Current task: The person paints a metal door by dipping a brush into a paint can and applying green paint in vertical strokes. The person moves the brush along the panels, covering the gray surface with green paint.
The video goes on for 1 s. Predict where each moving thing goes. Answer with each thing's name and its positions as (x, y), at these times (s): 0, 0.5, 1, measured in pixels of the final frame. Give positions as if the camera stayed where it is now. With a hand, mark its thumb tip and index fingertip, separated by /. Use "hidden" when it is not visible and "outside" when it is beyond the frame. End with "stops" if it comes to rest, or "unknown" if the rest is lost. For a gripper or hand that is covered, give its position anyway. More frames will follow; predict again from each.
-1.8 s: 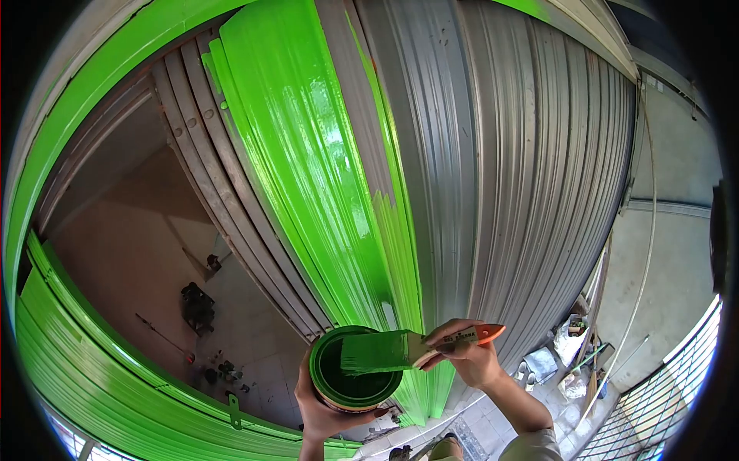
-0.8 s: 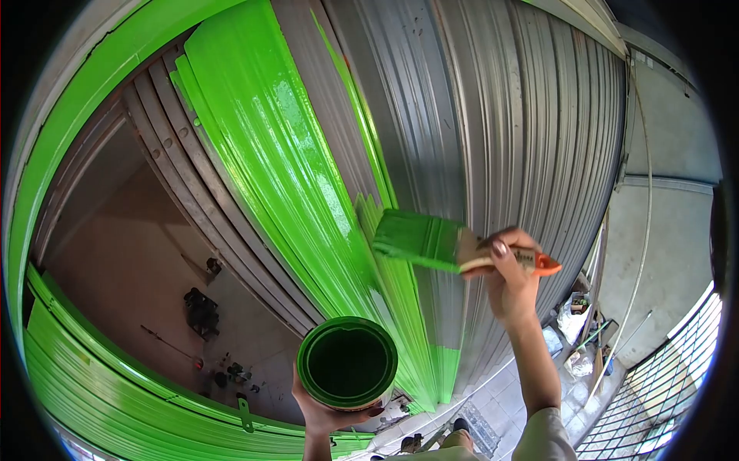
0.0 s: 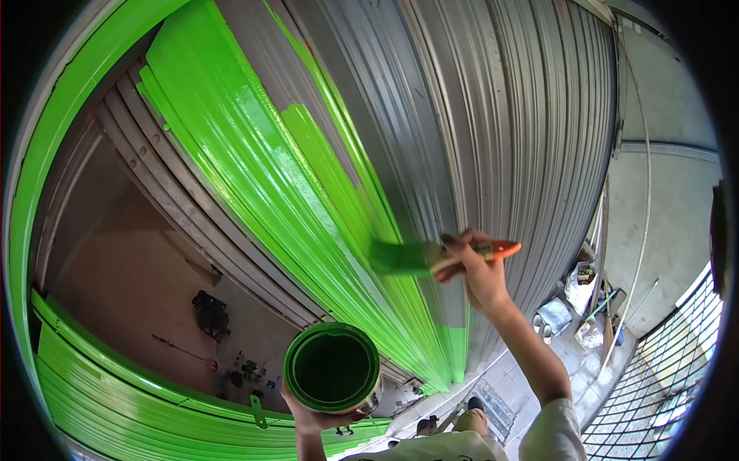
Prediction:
open can of green paint: (333, 370) (326, 374) (319, 377)
paintbrush with orange-tipped handle: (441, 255) (406, 131) (391, 87)
right hand: (448, 239)/(447, 246) (421, 101)/(413, 113) (384, 53)/(380, 68)

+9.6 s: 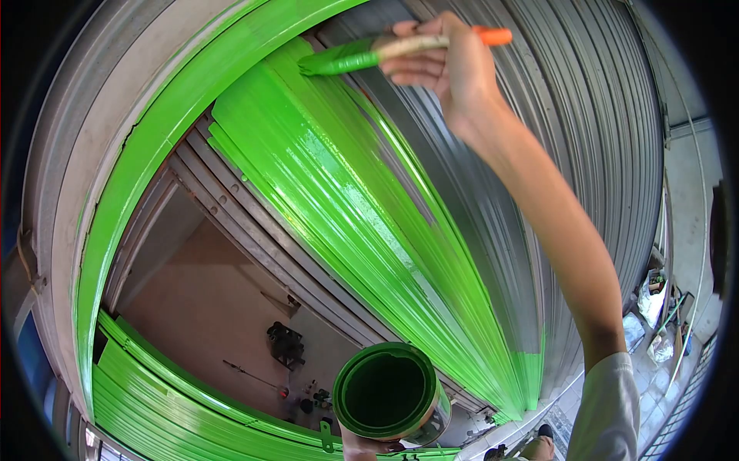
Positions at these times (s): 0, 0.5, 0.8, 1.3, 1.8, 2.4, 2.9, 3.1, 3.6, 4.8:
open can of green paint: hidden (396, 392) (407, 398) (404, 413) (406, 412) (405, 405) (397, 390) (397, 385) (396, 379) (387, 376)
paintbrush with orange-tipped handle: (395, 48) (483, 193) (418, 380) (412, 409) (408, 410) (413, 398) (427, 401) (430, 394) (456, 353) (469, 149)
right hand: (431, 22)/(400, 32) (517, 157)/(489, 172) (424, 384)/(428, 359) (399, 427)/(407, 403) (394, 427)/(404, 404) (421, 410)/(395, 393) (453, 417)/(413, 401) (453, 414)/(421, 401) (481, 356)/(459, 353) (487, 129)/(471, 137)

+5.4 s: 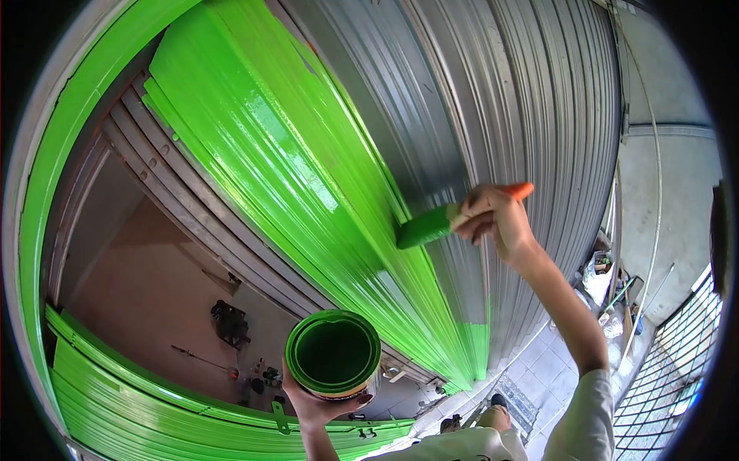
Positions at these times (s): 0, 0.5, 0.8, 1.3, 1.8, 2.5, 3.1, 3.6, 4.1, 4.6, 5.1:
open can of green paint: (333, 356) (338, 360) (338, 361) (335, 367) (337, 368) (333, 371) (329, 376) (337, 379) stops
paintbrush with orange-tipped handle: (460, 213) (437, 163) (464, 230) (461, 232) (427, 81) (391, 76) (447, 176) (396, 71) (420, 152) (461, 255) (431, 157)
left hand: (364, 394)/(314, 344) (367, 397)/(319, 348) (367, 398)/(319, 349) (360, 404)/(316, 357) (367, 405)/(316, 356) (361, 405)/(315, 357) (359, 409)/(311, 362) (365, 413)/(318, 365) (366, 413)/(320, 367) (362, 415)/(312, 364) (365, 416)/(314, 361)
right hand: (473, 195)/(462, 202) (457, 156)/(442, 157) (471, 215)/(462, 224) (475, 223)/(466, 228) (450, 71)/(431, 79) (405, 40)/(393, 59) (461, 139)/(450, 157) (433, 48)/(407, 63) (452, 123)/(431, 139) (482, 239)/(472, 251) (466, 147)/(444, 149)

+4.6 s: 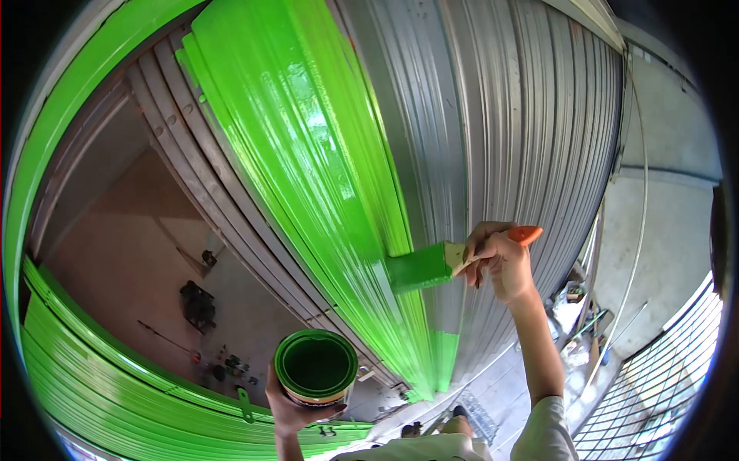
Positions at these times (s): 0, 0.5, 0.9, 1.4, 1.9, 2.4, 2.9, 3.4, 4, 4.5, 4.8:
open can of green paint: (315, 366) (320, 368) (323, 364) (323, 364) (317, 365) (319, 361) (319, 361) (342, 365) (340, 386) (342, 389) (345, 388)
paintbrush with orange-tipped handle: (458, 257) (449, 164) (458, 281) (445, 289) (455, 242) (455, 302) (450, 279) (464, 288) (342, 391) (346, 393) (358, 390)
left hand: (342, 405)/(296, 350) (346, 406)/(299, 347) (346, 401)/(304, 348) (344, 400)/(306, 353) (333, 401)/(289, 352) (336, 397)/(295, 347) (336, 398)/(296, 349) (364, 403)/(317, 342) (355, 407)/(303, 353) (354, 408)/(306, 356) (358, 407)/(310, 354)
right hand: (479, 244)/(469, 254) (482, 160)/(462, 159) (473, 270)/(463, 278) (466, 285)/(457, 288) (472, 235)/(461, 244) (461, 292)/(456, 298) (464, 277)/(458, 278) (497, 265)/(469, 281) (332, 405)/(339, 386) (329, 405)/(344, 393) (341, 398)/(357, 390)

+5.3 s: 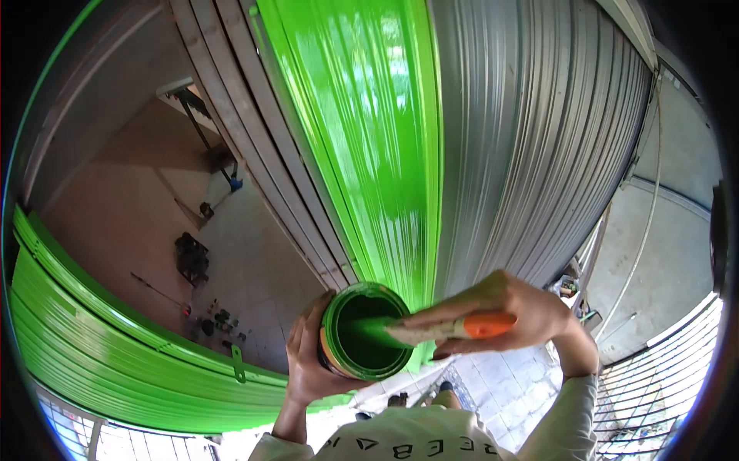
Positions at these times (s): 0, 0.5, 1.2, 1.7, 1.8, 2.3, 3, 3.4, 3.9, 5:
open can of green paint: (366, 332) (364, 311) (379, 293) (372, 295) (371, 297) (366, 301) (366, 298) (361, 298) (362, 306) (347, 309)
paintbrush with orange-tipped handle: (421, 331) (442, 303) (470, 280) (449, 301) (447, 301) (445, 309) (451, 293) (464, 264) outside outside
left hand: (378, 366)/(329, 299) (387, 357)/(326, 276) (409, 344)/(340, 255) (399, 338)/(331, 260) (400, 339)/(331, 262) (392, 342)/(325, 270) (398, 350)/(328, 265) (397, 352)/(324, 266) (394, 357)/(332, 280) (379, 355)/(326, 289)
right hand: (443, 353)/(407, 322) (465, 318)/(452, 302) (498, 299)/(477, 272) (471, 327)/(465, 316) (467, 327)/(461, 314) (470, 333)/(456, 326) (504, 297)/(466, 291) (521, 256)/(493, 257) (578, 5)/outside outside

